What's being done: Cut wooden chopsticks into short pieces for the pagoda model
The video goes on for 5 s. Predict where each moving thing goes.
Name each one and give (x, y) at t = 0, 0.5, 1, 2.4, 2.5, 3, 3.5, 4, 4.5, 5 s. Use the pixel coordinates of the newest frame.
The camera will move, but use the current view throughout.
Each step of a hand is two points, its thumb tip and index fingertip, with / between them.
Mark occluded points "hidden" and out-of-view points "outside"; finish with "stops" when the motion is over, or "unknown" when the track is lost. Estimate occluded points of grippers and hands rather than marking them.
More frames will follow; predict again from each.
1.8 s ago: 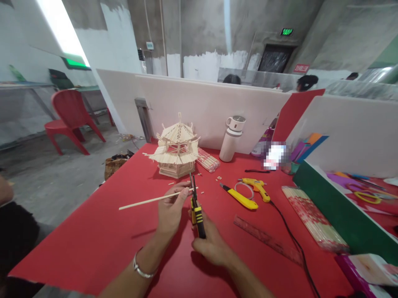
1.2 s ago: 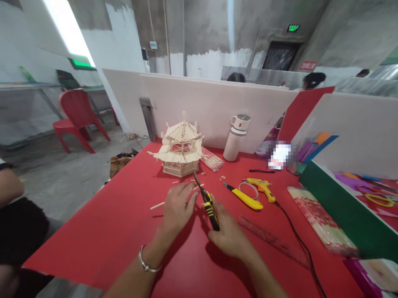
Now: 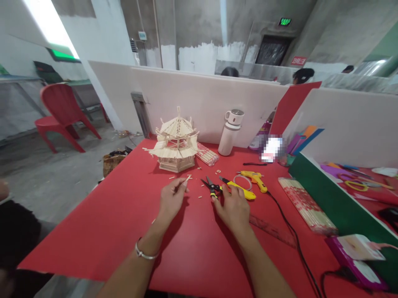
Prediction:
wooden chopstick: (173, 198) (182, 197) (182, 207) (186, 207) stops
clear plastic ruler: (266, 228) (260, 226) (198, 218) (190, 205) stops
right hand: (215, 197)/(223, 188) (253, 219)/(257, 219) (201, 190)/(204, 192) (190, 195)/(190, 197) stops

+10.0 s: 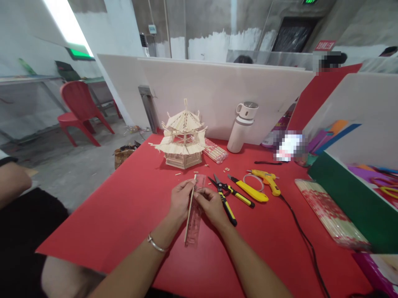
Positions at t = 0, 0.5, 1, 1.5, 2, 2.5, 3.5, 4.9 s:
yellow and black snips: (226, 193) (226, 193) (226, 193) (226, 193) (226, 193) (226, 193) (226, 193) (224, 204)
wooden chopstick: (190, 208) (190, 208) (190, 209) (190, 208) (190, 208) (190, 208) (192, 208) (185, 195)
clear plastic ruler: (195, 210) (196, 211) (195, 211) (195, 211) (195, 213) (195, 213) (249, 234) (277, 251)
left hand: (197, 182)/(196, 183) (198, 183)/(197, 184) (198, 182)/(197, 184) (199, 181)/(197, 184) (198, 182)/(197, 184) (197, 184)/(195, 184) (198, 181)/(198, 182) (204, 181)/(205, 184)
right hand: (194, 194)/(195, 197) (195, 195)/(193, 196) (195, 196)/(193, 196) (193, 195)/(194, 197) (193, 196)/(192, 197) (193, 196)/(193, 198) (234, 219)/(239, 221) (245, 226)/(222, 211)

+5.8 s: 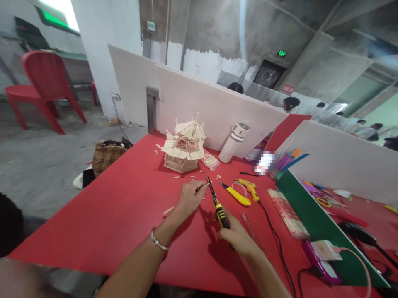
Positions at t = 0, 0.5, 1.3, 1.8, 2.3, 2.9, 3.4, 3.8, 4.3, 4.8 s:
wooden chopstick: (187, 199) (187, 198) (187, 199) (190, 195) (193, 197) (192, 198) (198, 197) (194, 194) (197, 196) (199, 197)
left hand: (207, 186)/(208, 193) (207, 188)/(205, 199) (207, 191)/(208, 198) (207, 190)/(203, 199) (209, 191)/(204, 200) (211, 192)/(205, 200) (219, 197)/(210, 200) (212, 192)/(211, 192) (215, 192)/(205, 199) (221, 198)/(212, 202)
right hand: (220, 233)/(213, 217) (222, 232)/(213, 208) (219, 236)/(212, 216) (220, 235)/(215, 218) (223, 235)/(217, 215) (220, 237)/(214, 214) (219, 238)/(215, 212) (220, 233)/(215, 213) (220, 238)/(214, 213) (222, 241)/(216, 212)

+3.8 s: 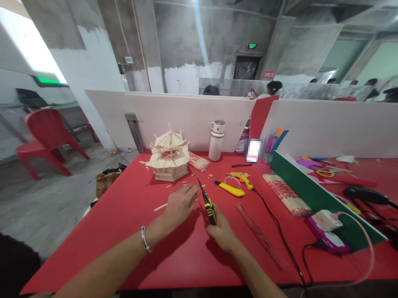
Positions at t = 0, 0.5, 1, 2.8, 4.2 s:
left hand: (196, 192)/(196, 193) (197, 192)/(189, 200) (200, 195)/(196, 201) (196, 194)/(197, 198) (196, 194)/(194, 200)

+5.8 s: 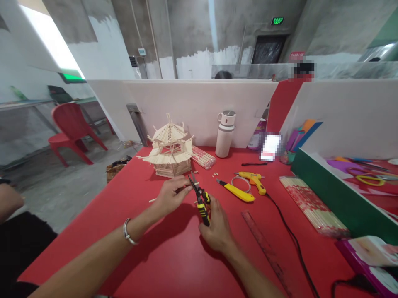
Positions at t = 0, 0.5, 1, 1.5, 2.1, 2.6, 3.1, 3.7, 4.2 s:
left hand: (192, 187)/(192, 192) (189, 188)/(182, 198) (193, 188)/(184, 197) (195, 188)/(185, 196) (196, 186)/(190, 196) (196, 188)/(185, 198) (199, 187)/(190, 196) (197, 188)/(189, 196) (199, 191)/(194, 196)
right hand: (205, 224)/(203, 197) (205, 225)/(203, 197) (204, 224)/(204, 196) (199, 216)/(207, 193) (208, 221)/(205, 199) stops

